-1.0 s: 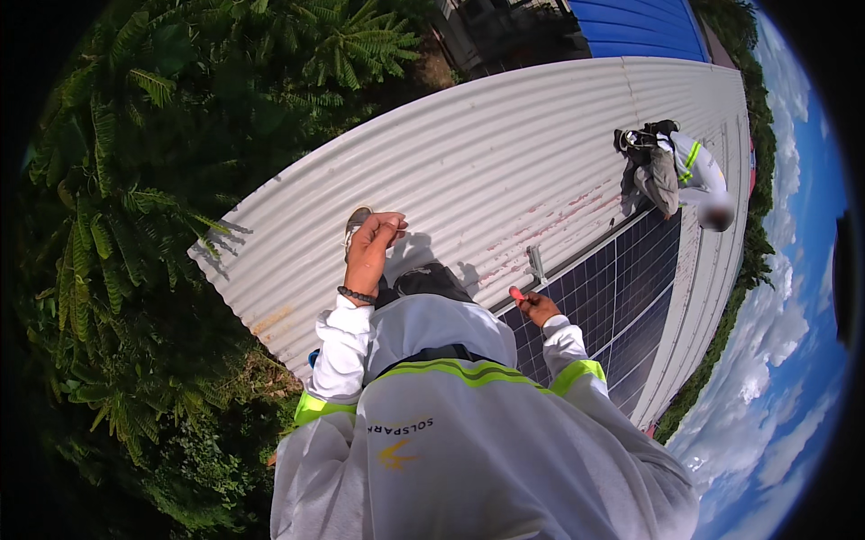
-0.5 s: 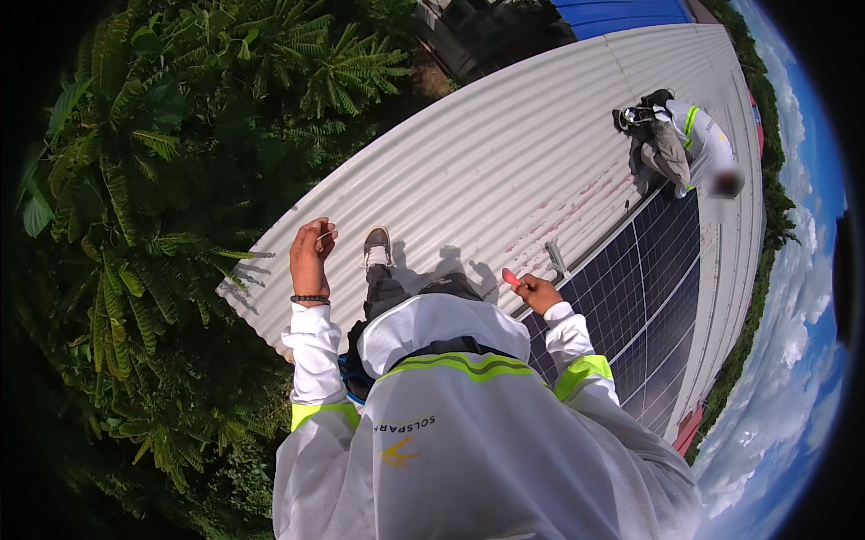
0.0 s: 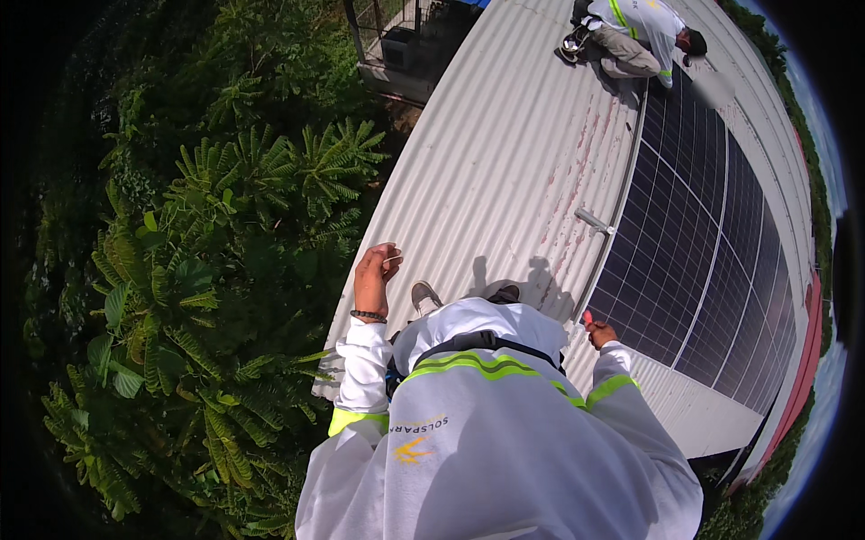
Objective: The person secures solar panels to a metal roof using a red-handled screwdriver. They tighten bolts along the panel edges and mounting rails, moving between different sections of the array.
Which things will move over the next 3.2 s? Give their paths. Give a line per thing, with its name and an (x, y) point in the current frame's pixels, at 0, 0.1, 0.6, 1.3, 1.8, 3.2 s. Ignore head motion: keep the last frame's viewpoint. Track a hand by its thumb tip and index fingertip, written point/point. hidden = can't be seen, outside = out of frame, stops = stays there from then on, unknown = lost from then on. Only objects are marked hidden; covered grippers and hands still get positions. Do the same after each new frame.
red-handled screwdriver: (588, 319) (589, 340) (588, 329) (587, 316) (611, 293) (627, 306)
small thin metal hex key: (392, 258) (422, 258) hidden hidden hidden hidden
left hand: (380, 249)/(391, 247) (421, 244)/(429, 243) (461, 255)/(459, 255) (452, 291)/(439, 297) (540, 175)/(527, 176) (756, 191)/(746, 186)
right hand: (584, 324)/(584, 330) (585, 343)/(583, 351) (571, 349)/(573, 349) (584, 319)/(582, 327) (609, 292)/(606, 303) (628, 305)/(622, 311)

